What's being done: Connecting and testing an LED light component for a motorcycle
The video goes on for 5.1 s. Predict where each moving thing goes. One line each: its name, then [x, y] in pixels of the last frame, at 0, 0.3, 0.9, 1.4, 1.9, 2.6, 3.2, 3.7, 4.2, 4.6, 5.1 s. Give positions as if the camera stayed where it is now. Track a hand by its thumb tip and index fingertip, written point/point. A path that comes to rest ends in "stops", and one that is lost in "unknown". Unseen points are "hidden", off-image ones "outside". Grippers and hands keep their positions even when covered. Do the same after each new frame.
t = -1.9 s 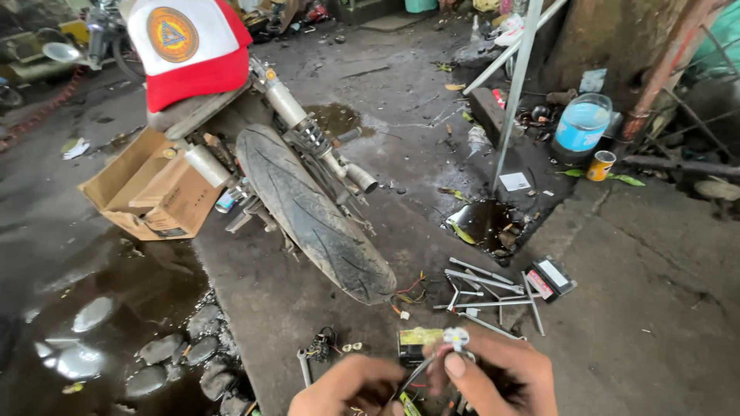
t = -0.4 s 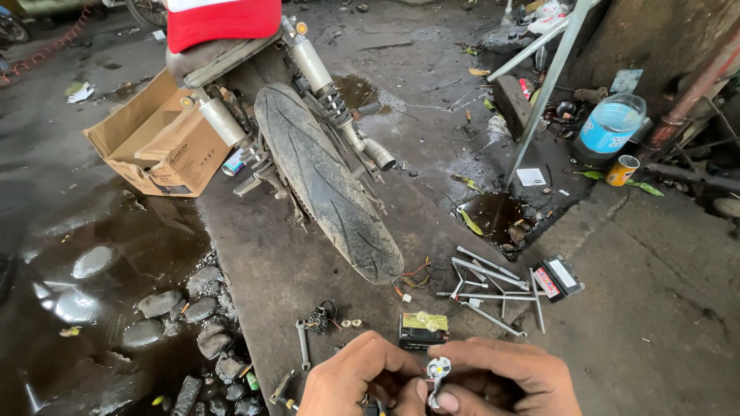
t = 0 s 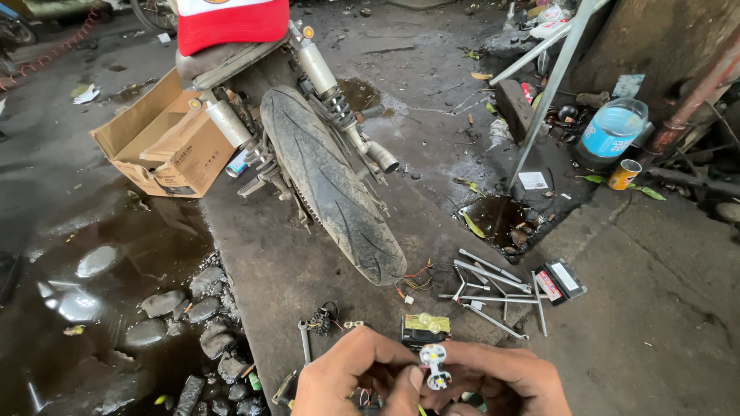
white twin LED light module with wires: [435, 365] [434, 364] [436, 368] [439, 371] [434, 376] [434, 374] [442, 387] [456, 392] [435, 372] [435, 371] [438, 360]
left hand: [414, 371]/[418, 374] [414, 369]/[415, 375] [416, 375]/[413, 388] [422, 377]/[419, 388] [424, 373]/[434, 358] [420, 380]/[436, 366] [419, 367]/[432, 374] [443, 380]/[444, 377] [416, 362]/[429, 373] [417, 363]/[437, 372] [416, 355]/[430, 346]
right hand: [433, 400]/[427, 351] [438, 402]/[439, 366] [447, 402]/[440, 356] [442, 401]/[440, 388] [433, 393]/[445, 396] [454, 387]/[446, 385] [450, 389]/[443, 371] [463, 390]/[455, 374] [463, 370]/[444, 374] [464, 369]/[442, 373] [461, 361]/[445, 361]

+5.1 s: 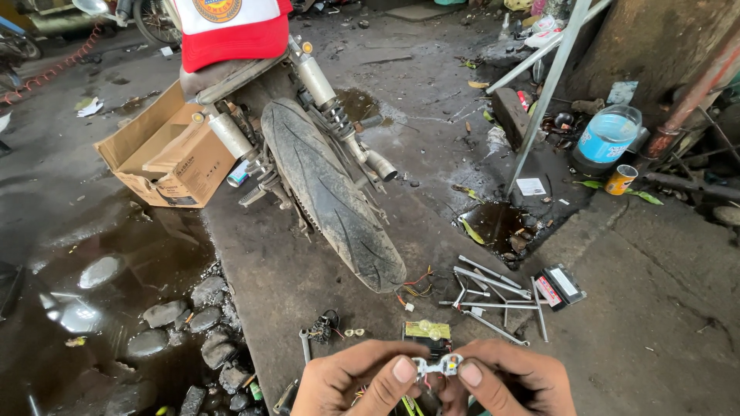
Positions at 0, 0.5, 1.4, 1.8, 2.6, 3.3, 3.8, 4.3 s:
white twin LED light module with wires: [436, 366] [430, 362] [421, 373] [440, 388] [434, 376] [428, 353] [422, 348] [424, 343]
left hand: [415, 362]/[428, 353] [415, 378]/[412, 343] [412, 384]/[418, 373] [423, 369]/[424, 378] [414, 366]/[429, 378] [414, 352]/[417, 356] [409, 355]/[407, 354] [407, 356]/[420, 328]
right hand: [459, 367]/[443, 367] [458, 364]/[443, 372] [448, 376]/[433, 372] [457, 379]/[440, 371] [458, 367]/[448, 375] [457, 356]/[443, 357] [440, 358]/[435, 353] [432, 344]/[426, 346]

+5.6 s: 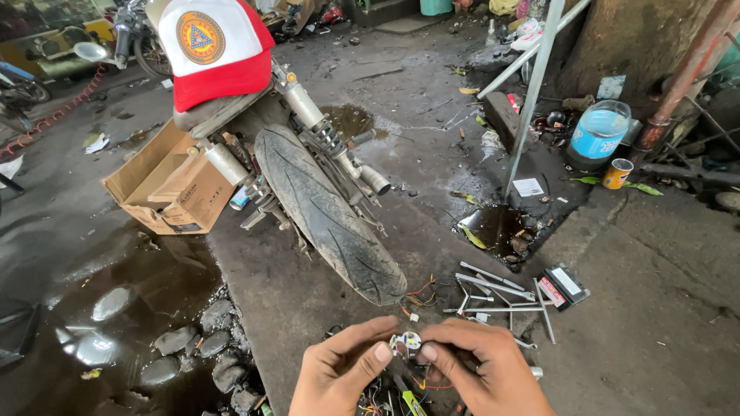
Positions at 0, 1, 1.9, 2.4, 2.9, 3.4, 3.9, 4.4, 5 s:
white twin LED light module with wires: [407, 344] [408, 330] [375, 334] [383, 330] [387, 330] [389, 332] [388, 331] [393, 329] [398, 330]
thin red test wire: [437, 386] [437, 386] [461, 368] [456, 371] hidden hidden hidden hidden hidden
left hand: [388, 347]/[395, 321] [414, 363]/[404, 327] [387, 348]/[386, 348] [397, 351]/[395, 352] [400, 352]/[397, 353] [400, 353]/[397, 352] [406, 355]/[400, 352] [408, 360]/[401, 349] [408, 358]/[403, 355]
right hand: [424, 348]/[411, 346] [420, 333]/[425, 331] [435, 402]/[435, 400] [424, 399]/[428, 401] [439, 389]/[432, 373] [420, 354]/[417, 355] [417, 359]/[415, 361] [420, 356]/[423, 361] [424, 379]/[425, 387]

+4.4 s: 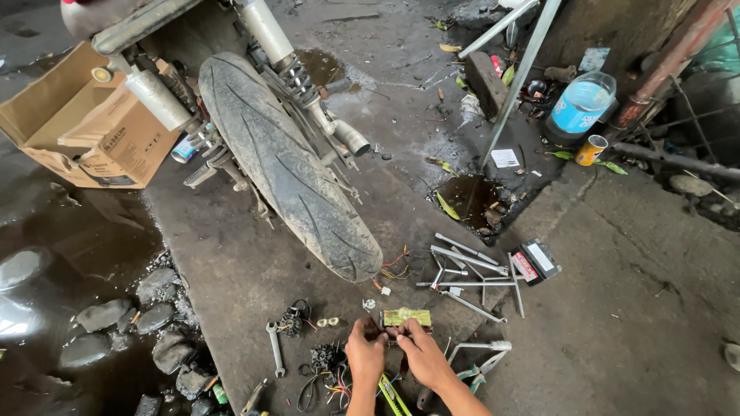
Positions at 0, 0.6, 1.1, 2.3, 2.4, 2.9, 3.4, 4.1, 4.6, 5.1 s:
right hand: [400, 334]/[403, 339] [401, 357]/[403, 365] [405, 361]/[405, 364] [404, 376]/[411, 386] [410, 381]/[410, 388] [413, 382]/[419, 374] [409, 379]/[419, 374] [412, 372]/[416, 368] [411, 365]/[415, 364] [402, 359]/[404, 360]

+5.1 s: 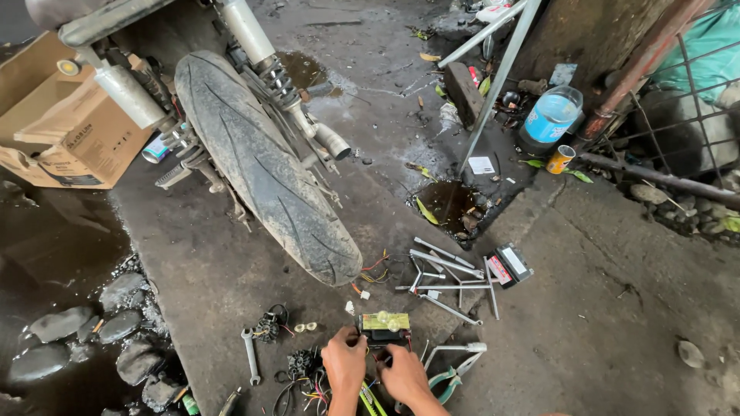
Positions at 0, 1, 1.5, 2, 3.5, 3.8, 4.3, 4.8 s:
white twin LED light module with wires: [350, 307] [350, 304] [355, 308] [355, 309] [359, 306] [374, 305] [478, 305] outside
thin red test wire: hidden hidden hidden hidden hidden [383, 376] outside hidden
left hand: [363, 337]/[359, 332] [360, 334]/[360, 331] [365, 344]/[359, 333] [363, 345]/[361, 332] [362, 343]/[360, 333] [363, 332]/[365, 318] [464, 381]/[454, 372] outside/[521, 403]
right hand: [381, 364]/[383, 364] [378, 365]/[372, 367] [375, 369]/[372, 365] [375, 365]/[370, 359] [376, 368]/[373, 367] [395, 345]/[393, 336] [494, 331]/[477, 310] outside

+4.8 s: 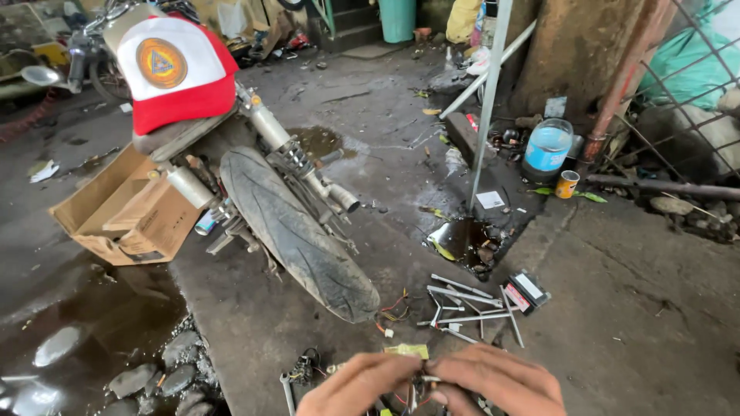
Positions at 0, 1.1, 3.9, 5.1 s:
white twin LED light module with wires: [425, 379] [422, 394] [411, 390] [410, 388]
left hand: [420, 401]/[428, 361] [397, 412]/[424, 400] outside/[405, 380] unknown
right hand: [427, 383]/[427, 368] [421, 396]/[415, 376] [438, 397]/[406, 362] [435, 384]/[414, 392]

